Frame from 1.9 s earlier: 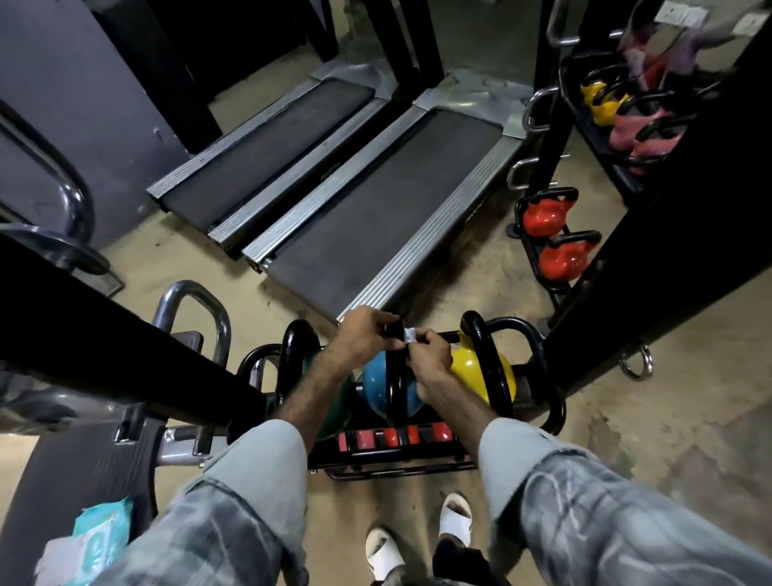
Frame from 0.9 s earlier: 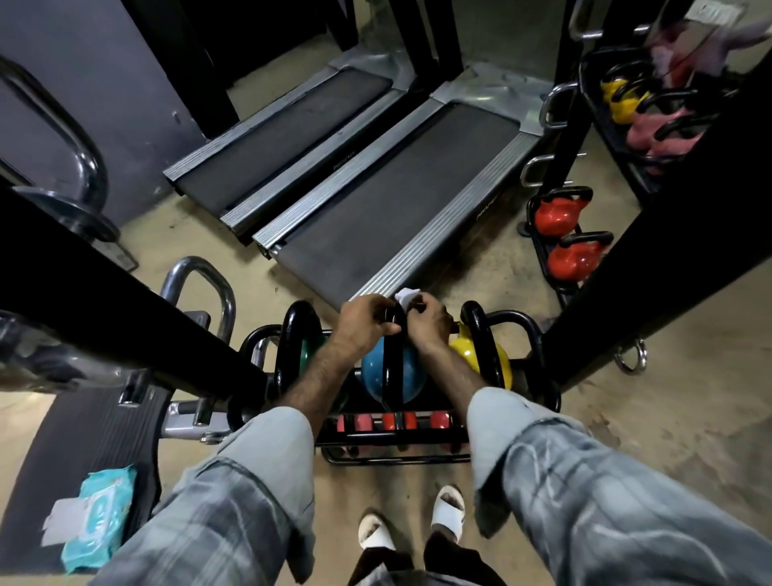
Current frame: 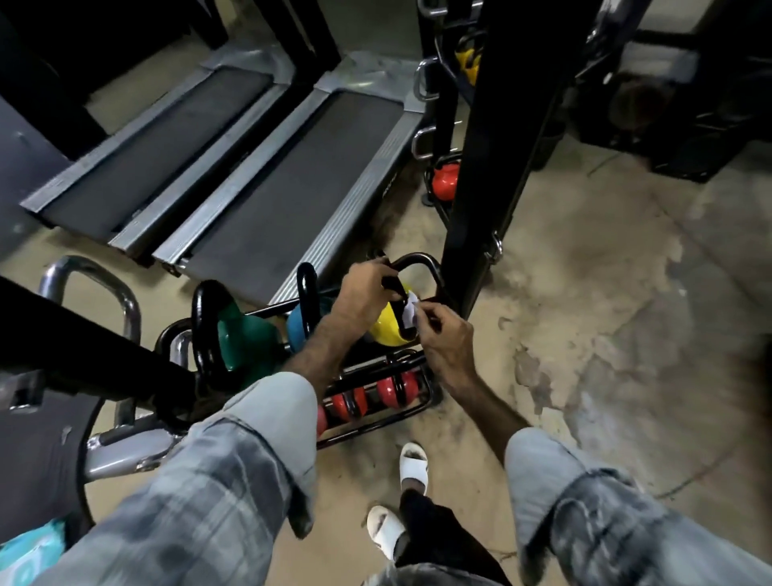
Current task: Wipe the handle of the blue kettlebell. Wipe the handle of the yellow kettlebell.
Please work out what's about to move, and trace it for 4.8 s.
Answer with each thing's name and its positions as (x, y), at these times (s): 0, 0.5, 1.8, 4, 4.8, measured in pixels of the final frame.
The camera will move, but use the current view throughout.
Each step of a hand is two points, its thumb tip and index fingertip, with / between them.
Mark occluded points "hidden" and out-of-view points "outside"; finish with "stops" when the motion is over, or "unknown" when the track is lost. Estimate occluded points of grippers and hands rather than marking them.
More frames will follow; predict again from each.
white cleaning wipe: (410, 311) (408, 318) (420, 333) (392, 321) (415, 311)
left hand: (396, 300)/(397, 282) (405, 301)/(398, 288) (402, 302)/(397, 283) (389, 284)/(393, 276) (396, 289)/(394, 276)
right hand: (418, 310)/(414, 306) (408, 317)/(416, 325) (424, 329)/(421, 315) (408, 337)/(409, 337) (408, 308)/(402, 314)

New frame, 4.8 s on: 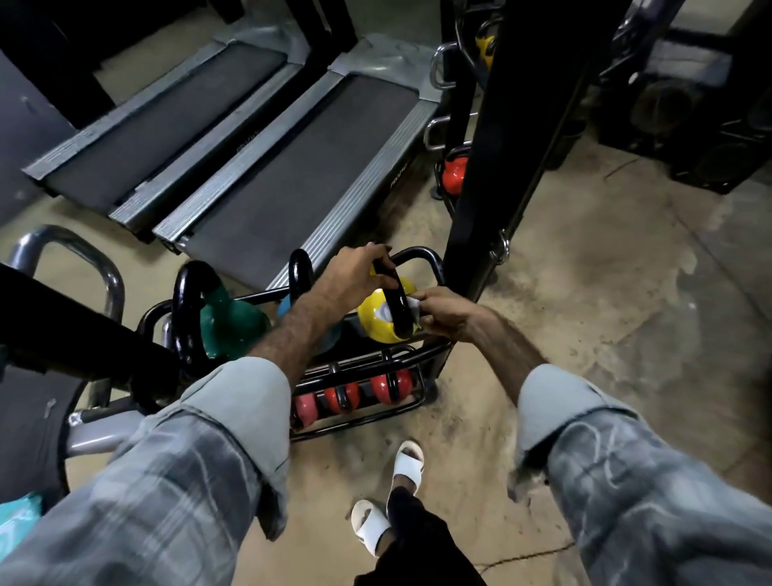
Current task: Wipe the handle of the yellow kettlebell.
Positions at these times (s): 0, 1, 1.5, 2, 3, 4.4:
white cleaning wipe: (411, 308) (408, 298) (405, 306) (396, 293) (383, 274) (387, 253)
left hand: (392, 284)/(391, 270) (385, 274)/(391, 268) (377, 261)/(387, 254) (371, 273)/(379, 250) (404, 307)/(388, 300) (401, 294)/(386, 270)
right hand: (404, 305)/(397, 311) (409, 309)/(409, 304) (411, 297)/(409, 292) (399, 288)/(397, 281) (390, 264)/(378, 263) (387, 257)/(370, 267)

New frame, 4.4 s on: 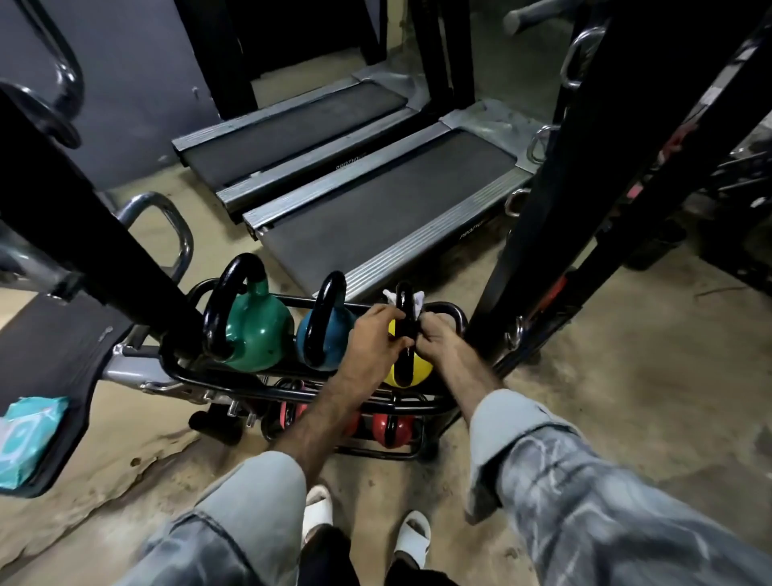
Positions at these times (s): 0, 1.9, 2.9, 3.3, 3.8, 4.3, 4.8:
white cleaning wipe: (415, 301) hidden (418, 292) (408, 281) (408, 291) (407, 303) (407, 314)
left hand: (410, 343)/(404, 316) (410, 315)/(397, 299) (405, 322)/(406, 294) (407, 320)/(404, 295) (406, 320)/(399, 310) (410, 321)/(401, 304) (404, 334)/(405, 317)
right hand: (413, 305)/(395, 308) (391, 274)/(391, 272) (415, 291)/(403, 292) (409, 277)/(410, 278) (383, 289)/(377, 284) (391, 283)/(387, 280) (417, 312)/(409, 302)

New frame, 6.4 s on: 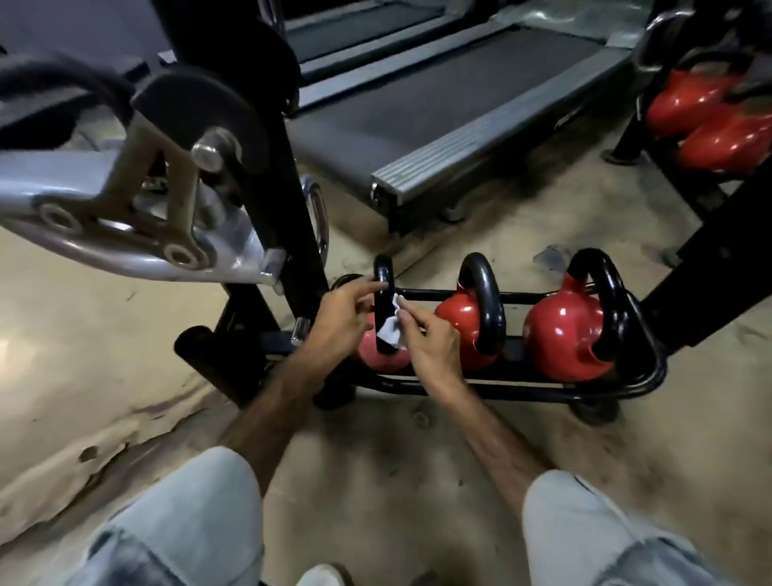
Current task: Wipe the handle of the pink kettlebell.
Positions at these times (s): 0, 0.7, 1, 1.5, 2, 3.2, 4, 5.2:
white cleaning wipe: (392, 326) (389, 356) (387, 308) (386, 341) (378, 324) (403, 332) (401, 341) (385, 300)
left hand: (361, 318)/(382, 286) (376, 306)/(386, 288) (369, 299)/(383, 287) (355, 301)/(374, 288) (392, 364)/(386, 338) (377, 331)/(380, 306) (381, 326)/(383, 293) (387, 329)/(354, 291)
right hand: (401, 311)/(397, 296) (393, 347)/(401, 332) (384, 310)/(390, 290) (386, 336)/(382, 327) (375, 323)/(367, 318) (395, 322)/(387, 324) (399, 335)/(399, 325) (373, 303)/(362, 307)

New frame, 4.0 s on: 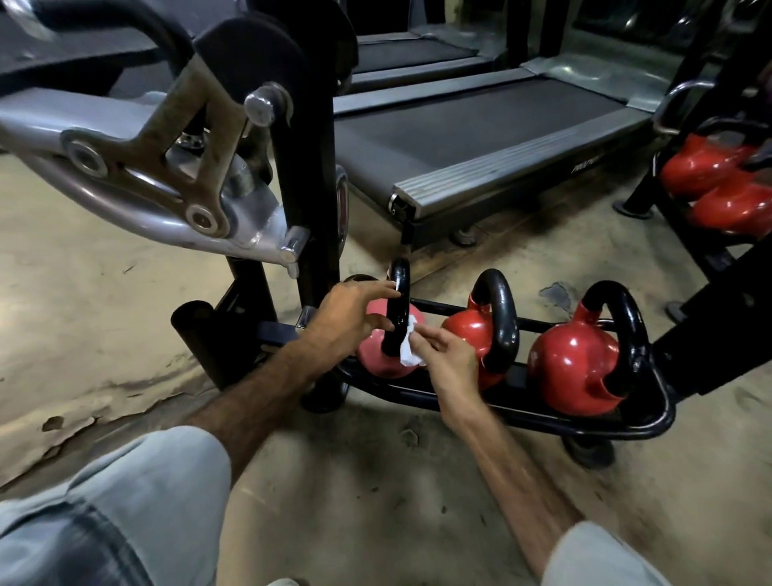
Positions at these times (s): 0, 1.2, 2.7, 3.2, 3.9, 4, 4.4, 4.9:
white cleaning wipe: (410, 344) (400, 300) (373, 289) (412, 296) (392, 263) stops
left hand: (392, 326)/(399, 292) (400, 328)/(369, 286) (399, 302)/(410, 282) (392, 315)/(402, 294) (405, 320)/(401, 288) (405, 320)/(404, 285) (405, 318)/(402, 281) (405, 316)/(412, 265)
right hand: (409, 338)/(410, 328) (387, 301)/(375, 303) (401, 307)/(393, 296) (413, 291)/(409, 286) (395, 261)/(390, 260) (397, 277)/(389, 271) (399, 255)/(385, 258) (395, 252)/(386, 256)

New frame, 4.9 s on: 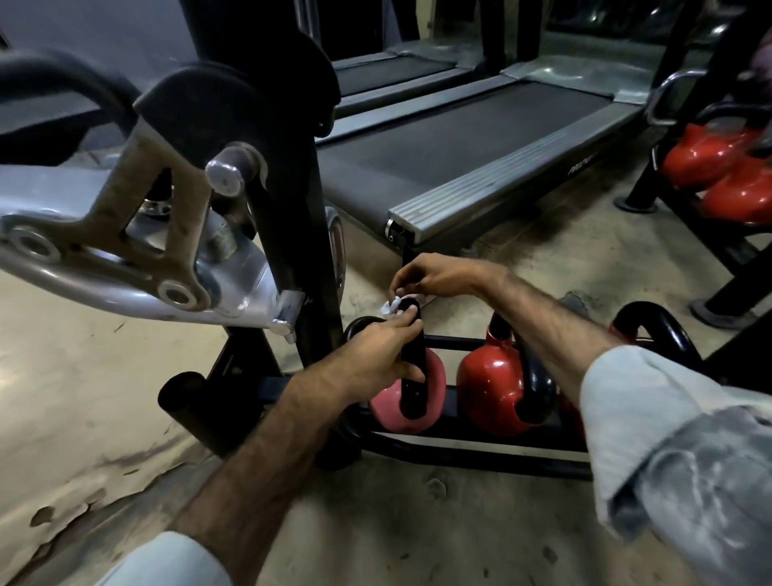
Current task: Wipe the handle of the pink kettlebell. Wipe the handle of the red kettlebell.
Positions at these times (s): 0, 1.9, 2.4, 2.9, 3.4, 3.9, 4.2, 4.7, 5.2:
white cleaning wipe: (393, 304) hidden hidden hidden (403, 297) (471, 323) (596, 379) (561, 413) (550, 407)

